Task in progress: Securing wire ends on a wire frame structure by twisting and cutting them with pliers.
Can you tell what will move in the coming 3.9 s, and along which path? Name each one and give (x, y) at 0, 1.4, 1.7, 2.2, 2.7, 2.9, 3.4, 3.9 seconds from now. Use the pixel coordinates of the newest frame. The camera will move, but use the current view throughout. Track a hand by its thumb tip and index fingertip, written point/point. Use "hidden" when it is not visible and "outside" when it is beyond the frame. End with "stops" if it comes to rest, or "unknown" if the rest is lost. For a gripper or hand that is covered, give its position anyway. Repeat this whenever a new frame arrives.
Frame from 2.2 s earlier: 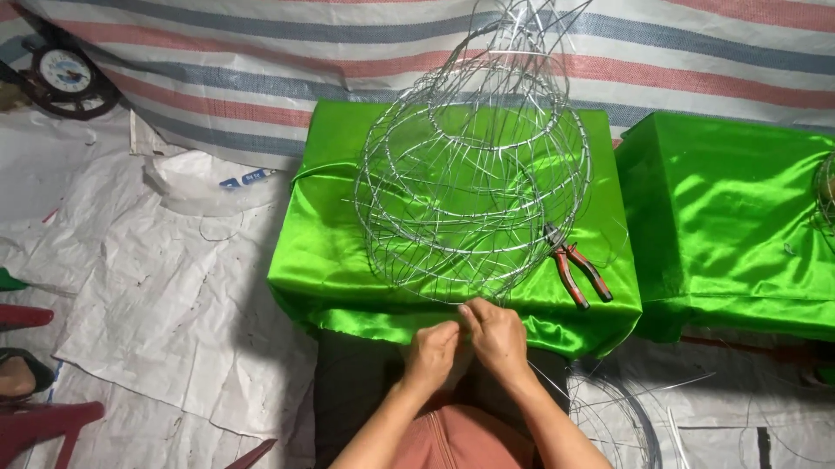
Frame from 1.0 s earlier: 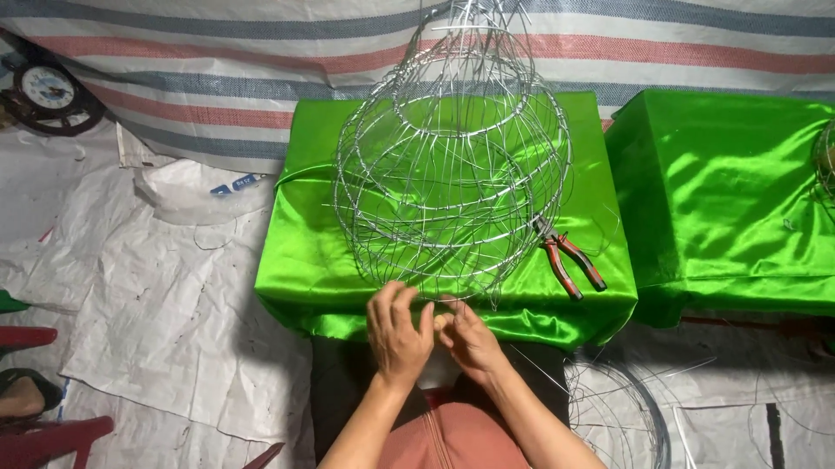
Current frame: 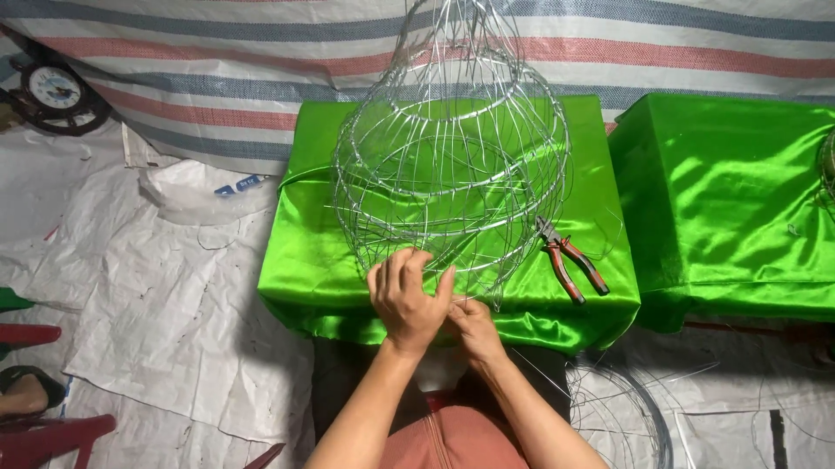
vase-shaped silver wire frame: (453, 159) (444, 138) (446, 132) (447, 133) (446, 125) (446, 126) (451, 127) (450, 131)
left hand: (451, 267)/(429, 255) (437, 285)/(445, 278) (450, 278)/(448, 279) (455, 272)/(451, 273) (448, 259)/(453, 262) (453, 260)/(456, 267) (455, 268)/(454, 269) (454, 275)/(454, 273)
right hand: (442, 301)/(439, 305) (445, 285)/(439, 285) (448, 282)/(439, 282) (449, 283)/(438, 273) (443, 267)/(442, 258) (460, 281)/(467, 269) (449, 332)/(446, 301) (453, 326)/(447, 296)

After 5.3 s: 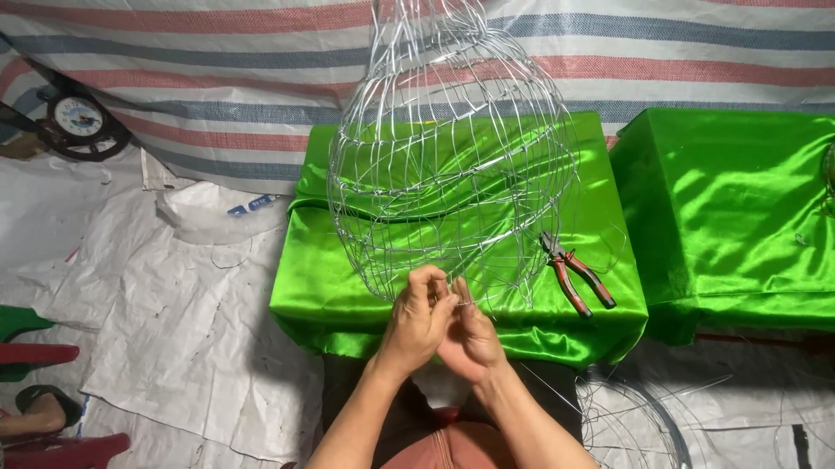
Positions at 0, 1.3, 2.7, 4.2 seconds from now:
vase-shaped silver wire frame: (451, 154) (444, 169) (456, 195) (455, 201)
left hand: (454, 298)/(444, 280) (444, 312)/(442, 302) (443, 344)/(439, 331) (436, 327)/(433, 338)
right hand: (467, 304)/(457, 275) (442, 322)/(435, 317) (458, 342)/(455, 331) (443, 344)/(446, 327)

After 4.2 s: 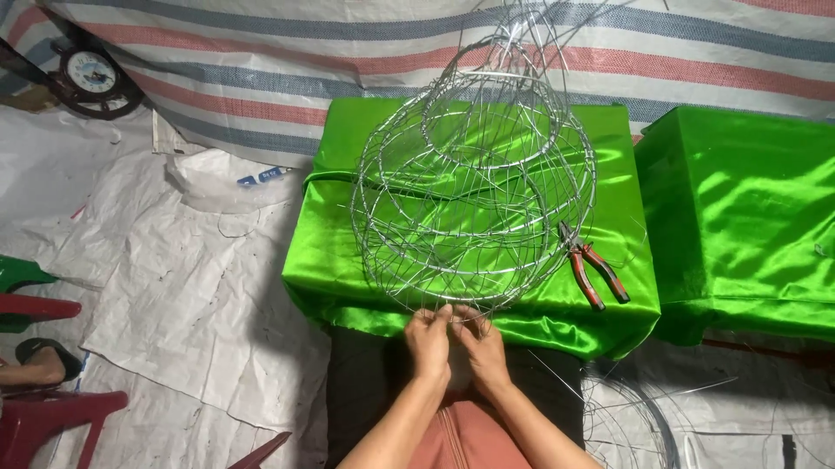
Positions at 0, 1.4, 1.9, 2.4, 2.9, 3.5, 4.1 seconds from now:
vase-shaped silver wire frame: (476, 182) (475, 176) (473, 174) (469, 150) (475, 170) stops
left hand: (447, 307)/(443, 318) (438, 305)/(440, 307) (440, 301)/(441, 307) (456, 305)/(448, 303) (467, 338)/(463, 329) (454, 337)/(460, 348) (453, 349)/(454, 334)
right hand: (452, 325)/(455, 309) (456, 331)/(459, 317) (454, 334)/(451, 308) (583, 276)/(589, 267) (473, 341)/(467, 318) (456, 319)/(450, 320) (486, 333)/(477, 324)

